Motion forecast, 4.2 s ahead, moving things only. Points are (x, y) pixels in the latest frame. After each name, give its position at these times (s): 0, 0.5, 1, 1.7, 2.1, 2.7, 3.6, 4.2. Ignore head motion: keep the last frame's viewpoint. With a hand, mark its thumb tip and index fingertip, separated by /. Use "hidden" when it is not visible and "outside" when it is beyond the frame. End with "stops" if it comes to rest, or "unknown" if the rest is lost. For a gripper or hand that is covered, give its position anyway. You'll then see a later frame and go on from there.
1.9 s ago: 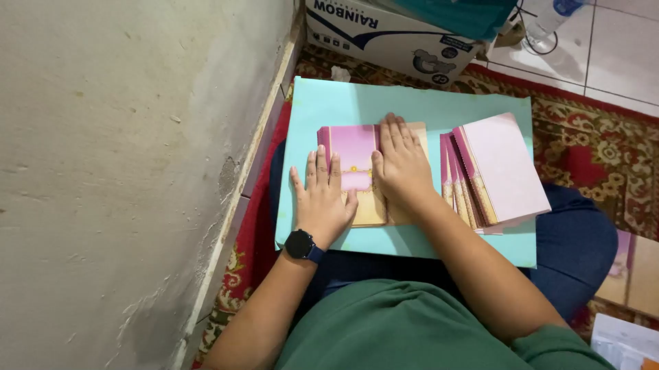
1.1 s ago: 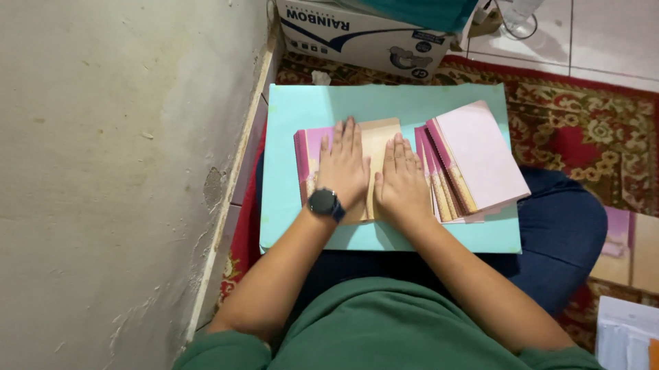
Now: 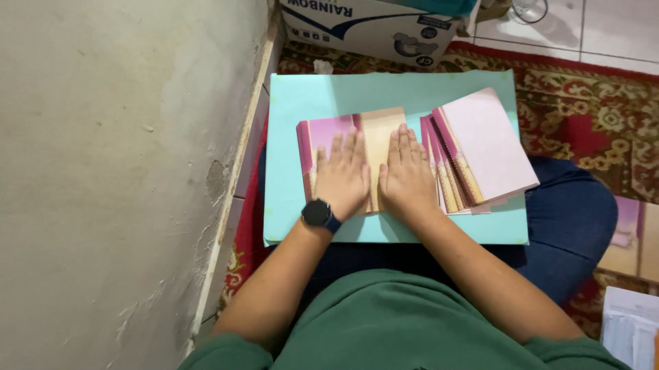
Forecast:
pink and gold folded card: (485, 145) (485, 145) (481, 146) (374, 162) (360, 168) stops
left hand: (367, 166)/(361, 135) (365, 159)/(356, 127) (350, 164)/(350, 131) (292, 175)/(287, 145) (320, 186)/(305, 151) (328, 190)/(314, 156) (341, 193)/(315, 156) (344, 187)/(325, 151)
right hand: (382, 166)/(394, 132) (451, 171)/(474, 137) (476, 172)/(490, 160) (418, 172)/(423, 147) (408, 173)/(415, 144) (411, 172)/(416, 142) (367, 194)/(356, 156) (352, 171)/(351, 134)

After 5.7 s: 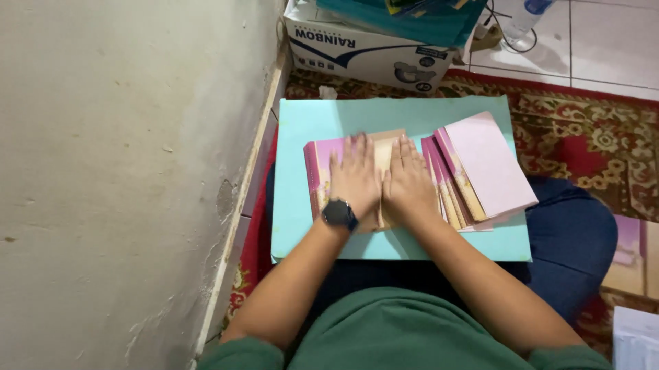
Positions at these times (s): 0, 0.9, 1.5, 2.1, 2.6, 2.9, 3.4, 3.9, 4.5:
pink and gold folded card: (485, 166) (485, 166) (485, 166) (481, 163) (467, 142) (382, 168) (362, 180) stops
left hand: (379, 170)/(371, 139) (376, 163)/(365, 133) (374, 159)/(361, 131) (437, 313)/(430, 308) (347, 206)/(345, 201) (304, 188)/(308, 169) (342, 199)/(325, 171) stops
right hand: (387, 175)/(395, 143) (387, 173)/(396, 142) (455, 184)/(490, 156) (472, 190)/(498, 166) (533, 176)/(531, 142) (426, 181)/(424, 164) (404, 188)/(403, 181) (407, 191)/(407, 190) (394, 199)/(411, 162)

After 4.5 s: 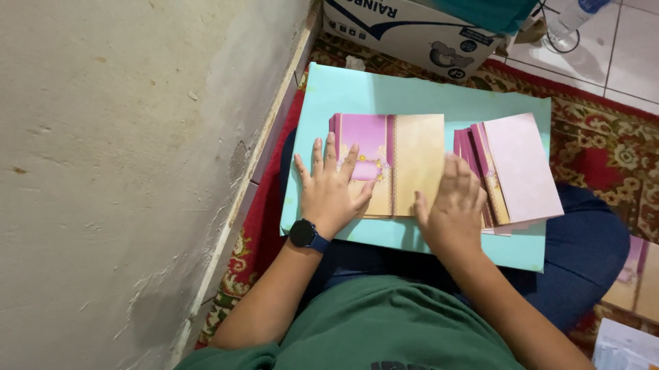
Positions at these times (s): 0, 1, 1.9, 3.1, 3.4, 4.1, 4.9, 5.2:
left hand: (371, 183)/(355, 148) (397, 186)/(400, 157) (384, 181)/(382, 149) (381, 178)/(374, 144) (380, 178)/(374, 145) (401, 204)/(403, 171) (397, 186)/(399, 149) (397, 186)/(399, 150)
right hand: (420, 191)/(447, 154) (405, 171)/(412, 138) (391, 185)/(389, 150) (395, 195)/(391, 158) (388, 154)/(387, 119) (409, 171)/(418, 138) (409, 173)/(418, 140) (483, 180)/(499, 155)

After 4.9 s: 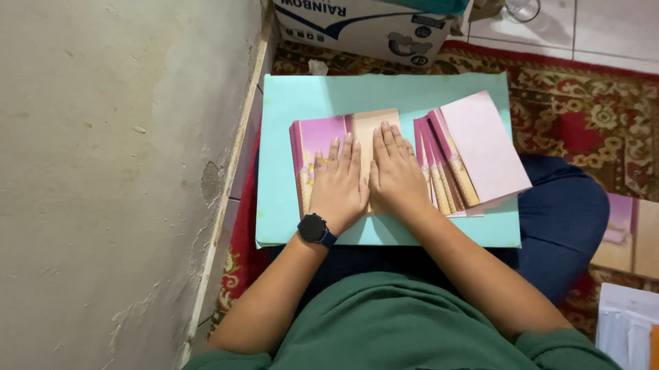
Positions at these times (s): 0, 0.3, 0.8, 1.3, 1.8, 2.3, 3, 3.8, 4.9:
pink and gold folded card: (479, 148) (479, 148) (472, 143) (444, 118) (369, 156) (357, 162) (355, 168) stops
left hand: (362, 179)/(358, 143) (361, 180)/(358, 143) (361, 178)/(358, 141) (342, 169)/(339, 138) (299, 170)/(294, 138) (336, 174)/(312, 142) (350, 186)/(309, 141) (354, 194)/(311, 140) (366, 170)/(363, 139)
right hand: (372, 165)/(375, 130) (445, 162)/(456, 133) (466, 159)/(491, 142) (517, 126)/(525, 109) (421, 150)/(409, 141) (406, 162)/(408, 130) (391, 175)/(396, 147) (370, 157)/(358, 115) (378, 156)/(368, 121)

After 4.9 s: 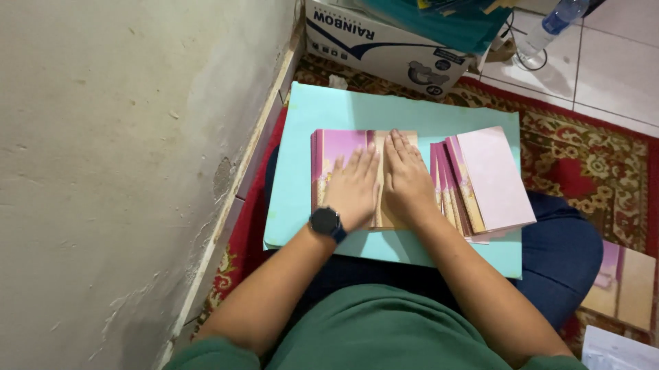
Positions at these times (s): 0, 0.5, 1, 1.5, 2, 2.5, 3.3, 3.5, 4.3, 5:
left hand: (378, 183)/(377, 154) (357, 185)/(355, 155) (358, 184)/(355, 155) (356, 186)/(353, 154) (356, 187)/(353, 154) (356, 186)/(353, 155) (355, 188)/(352, 157) (357, 190)/(352, 159) (359, 185)/(354, 153) (391, 190)/(385, 157)
right hand: (391, 172)/(386, 137) (388, 173)/(383, 138) (370, 171)/(363, 135) (364, 173)/(367, 138) (364, 197)/(364, 163) (364, 206)/(368, 171) (365, 175)/(368, 140) (367, 187)/(369, 151) (376, 176)/(374, 141) (395, 189)/(400, 155)

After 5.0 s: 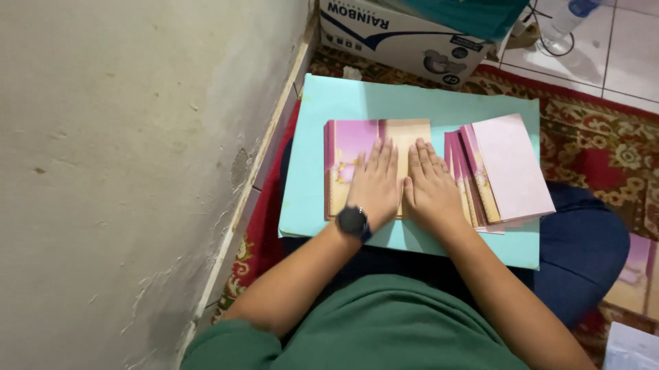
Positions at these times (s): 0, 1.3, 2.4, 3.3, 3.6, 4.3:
pink and gold folded card: (507, 169) (501, 169) (391, 170) (385, 171) stops
left hand: (402, 181)/(396, 148) (390, 187)/(390, 157) (328, 168)/(326, 141) (365, 189)/(344, 152) (371, 194)/(344, 153) (364, 184)/(343, 150)
right hand: (406, 180)/(412, 147) (471, 196)/(516, 171) (429, 178)/(425, 167) (418, 186)/(441, 148) (377, 182)/(370, 151) (373, 176)/(379, 142)

